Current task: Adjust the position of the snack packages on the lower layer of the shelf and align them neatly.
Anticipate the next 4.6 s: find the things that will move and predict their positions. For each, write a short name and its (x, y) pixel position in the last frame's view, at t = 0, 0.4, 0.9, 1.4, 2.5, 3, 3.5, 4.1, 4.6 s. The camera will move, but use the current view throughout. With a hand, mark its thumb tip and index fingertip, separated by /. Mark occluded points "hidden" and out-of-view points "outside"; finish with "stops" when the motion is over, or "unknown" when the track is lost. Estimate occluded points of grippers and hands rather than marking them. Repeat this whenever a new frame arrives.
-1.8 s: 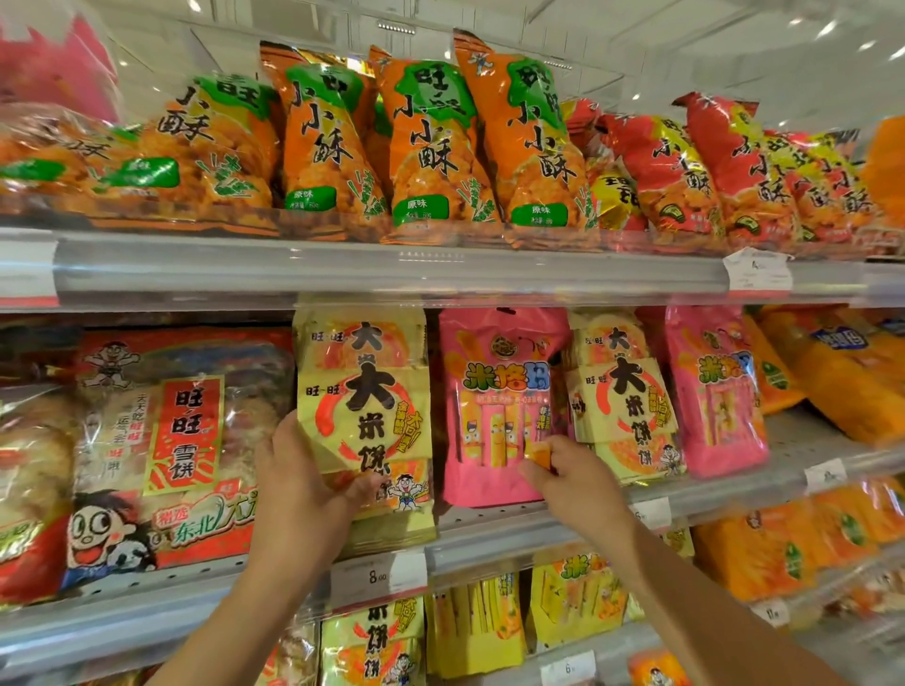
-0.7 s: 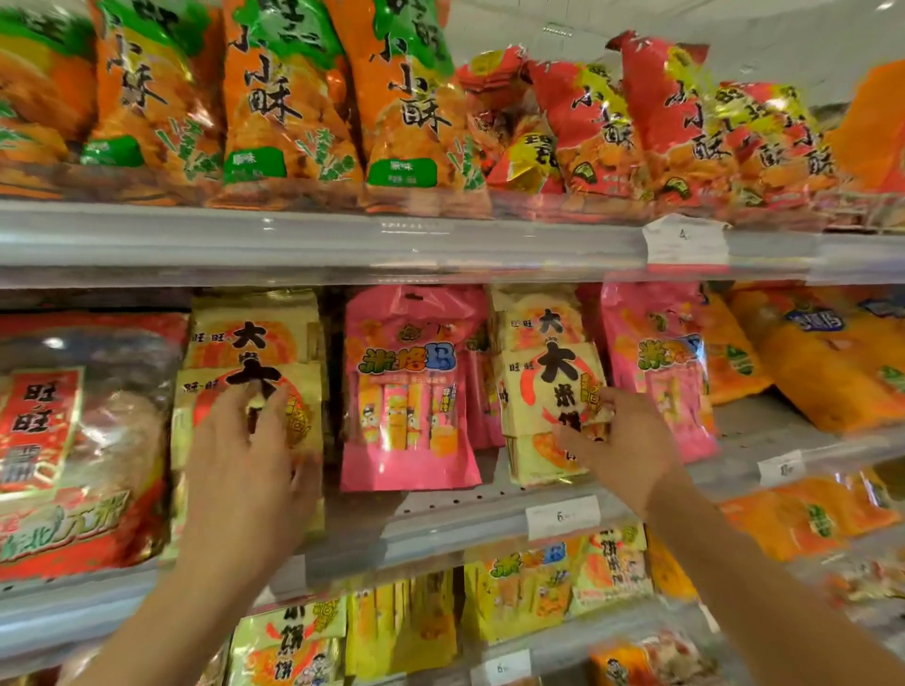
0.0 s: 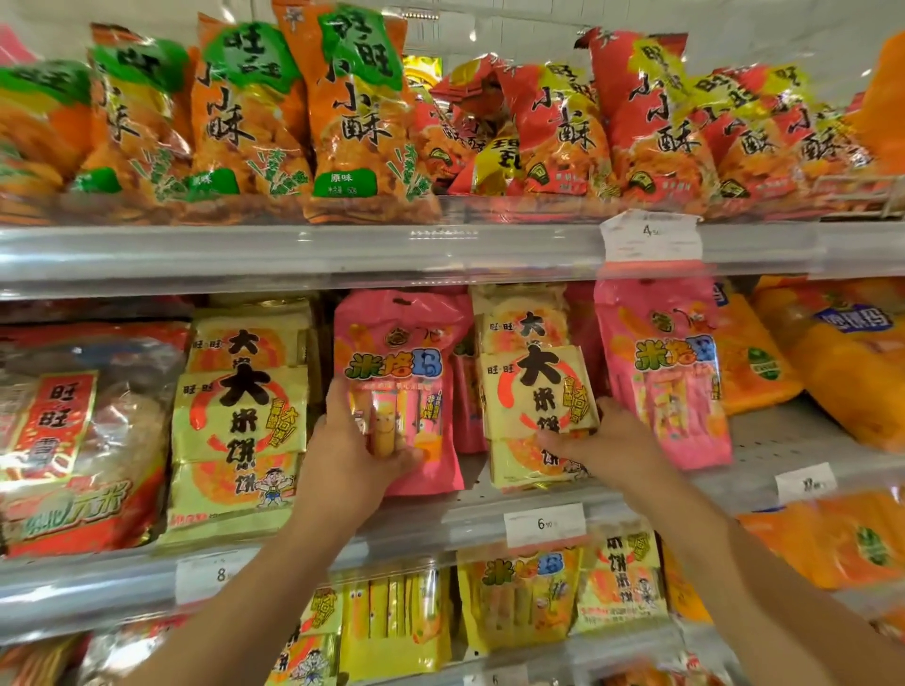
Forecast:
pink rice roll snack bag: (400, 389) (275, 400) (178, 418) (254, 423) (524, 380) (523, 404) stops
pale green rice cracker bag: (537, 407) (495, 399) (382, 416) (383, 427) (372, 426) stops
left hand: (427, 456)/(350, 367) (304, 471)/(205, 364) (187, 494)/(94, 393) (256, 510)/(182, 383) (504, 445)/(513, 402) (417, 574)/(447, 518) (386, 666)/(420, 572) outside/(346, 664) (406, 623)/(354, 621)
right hand: (532, 441)/(565, 423) (493, 435)/(506, 413) (368, 432)/(410, 436) (361, 431)/(390, 424) (546, 440)/(560, 397) (587, 532)/(574, 495) (577, 596)/(576, 519) outside (632, 590)/(652, 573)

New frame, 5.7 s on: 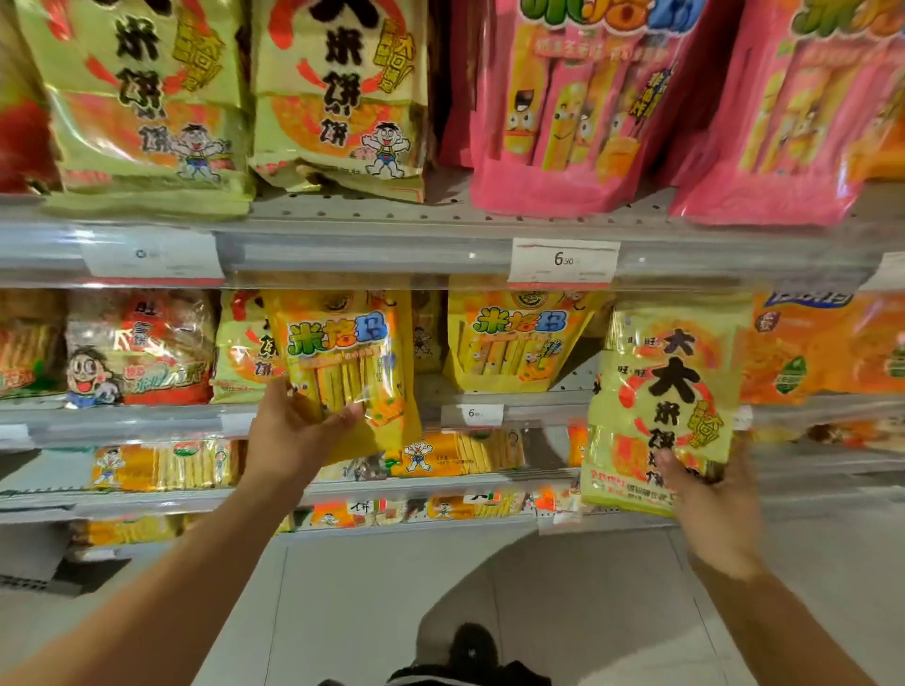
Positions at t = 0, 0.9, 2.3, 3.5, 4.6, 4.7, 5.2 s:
yellow rice roll snack bag: (344, 371) (143, 403) (317, 423) (644, 368) (578, 338) (585, 342) (585, 342)
pale green rice cracker bag: (665, 403) (370, 362) (380, 338) stops
left hand: (361, 402)/(309, 390) (147, 467)/(101, 450) (246, 503)/(208, 456) (623, 392)/(627, 385) (616, 396)/(592, 339) (600, 410)/(564, 362) (441, 564)/(434, 539)
right hand: (658, 452)/(678, 434) (381, 390)/(411, 360) (268, 506)/(318, 464) (681, 400)/(698, 386) (646, 373)/(649, 344) (654, 399)/(659, 353) (530, 443)/(504, 442)

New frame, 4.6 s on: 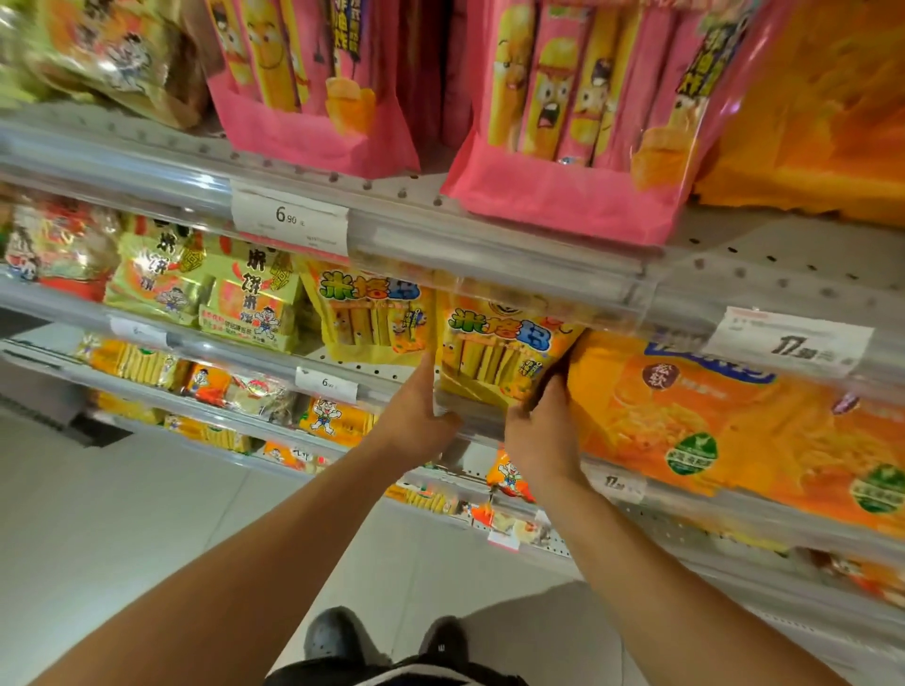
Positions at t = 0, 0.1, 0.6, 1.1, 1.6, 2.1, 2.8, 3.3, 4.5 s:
left hand: (457, 411)/(454, 342) (437, 420)/(423, 359) (190, 506)/(205, 483) outside outside outside outside outside outside
right hand: (516, 400)/(538, 370) (509, 430)/(541, 382) (332, 426)/(309, 416) (145, 385)/(152, 314) (147, 373)/(159, 321) outside outside outside/(35, 210) outside

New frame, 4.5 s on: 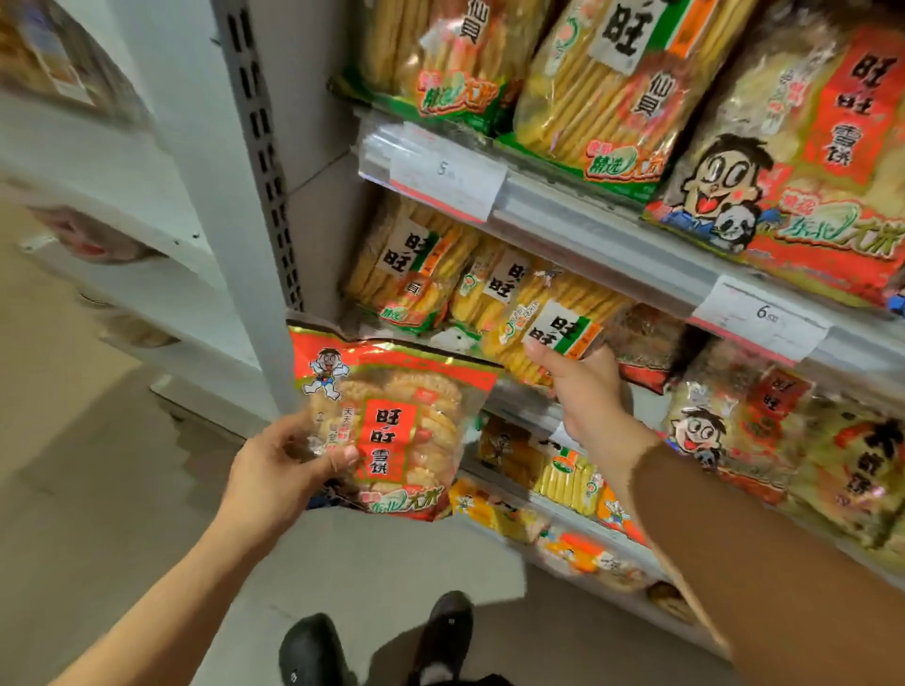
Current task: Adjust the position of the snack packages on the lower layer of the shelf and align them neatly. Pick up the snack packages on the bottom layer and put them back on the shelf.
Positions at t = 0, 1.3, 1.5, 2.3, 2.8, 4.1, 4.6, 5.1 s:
small red and clear snow cracker bag: (385, 424) (484, 450) (570, 448) (608, 371) (606, 371) (588, 353) (588, 353) hidden
small green-trimmed senbei bag: (554, 328) (501, 310) (501, 310) (501, 310) (501, 310) hidden hidden hidden
large red-orange snow cracker bag: (638, 515) (638, 515) (638, 515) (638, 515) (638, 515) (638, 515) (638, 515) (657, 502)
left hand: (355, 454)/(342, 426) (445, 467)/(437, 438) (542, 455)/(521, 438) (607, 381)/(582, 337) (597, 384)/(563, 342) (724, 546)/(749, 475) (710, 555)/(727, 490) (632, 541)/(621, 513)
right hand: (524, 347)/(547, 338) (590, 453)/(578, 451) (620, 494)/(628, 472) (652, 382)/(663, 377) (654, 385)/(662, 382) outside (891, 641)/outside (715, 552)/(726, 542)

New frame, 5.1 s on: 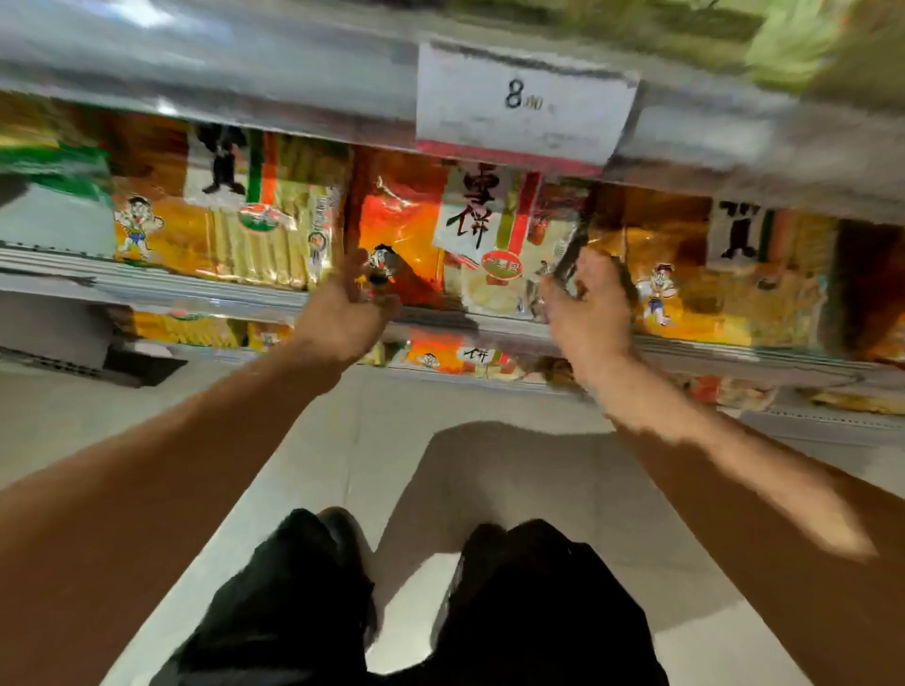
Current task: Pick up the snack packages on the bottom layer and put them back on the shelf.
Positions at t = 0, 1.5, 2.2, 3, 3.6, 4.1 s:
large red-orange snow cracker bag: (467, 238) (597, 649) hidden outside outside outside
left hand: (389, 304)/(378, 267) (427, 679)/(391, 533) unknown
right hand: (540, 277)/(568, 259) outside unknown

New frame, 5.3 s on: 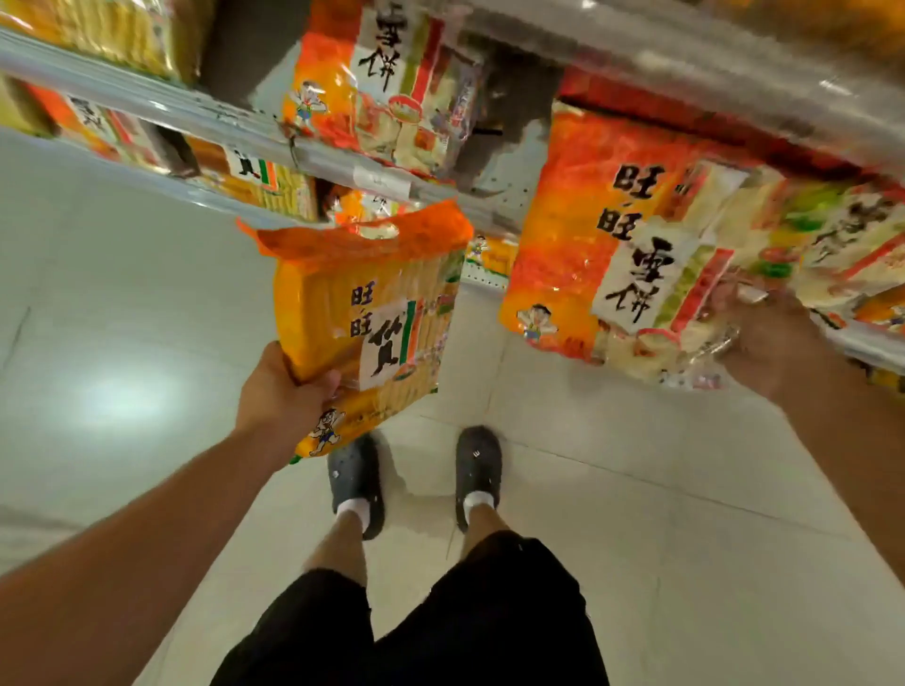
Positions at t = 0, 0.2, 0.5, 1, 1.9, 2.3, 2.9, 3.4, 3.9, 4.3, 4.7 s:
large red-orange snow cracker bag: (651, 248) (647, 219) (642, 184) (636, 137) (625, 147) (625, 147) hidden hidden hidden hidden hidden
large yellow-orange senbei bag: (371, 328) (402, 344) (454, 357) (491, 338) (419, 355) (108, 447) outside outside outside outside outside
left hand: (335, 367)/(306, 354) (369, 389)/(343, 368) (424, 412)/(402, 392) (461, 381)/(431, 361) (355, 407)/(338, 368) outside outside outside outside outside outside

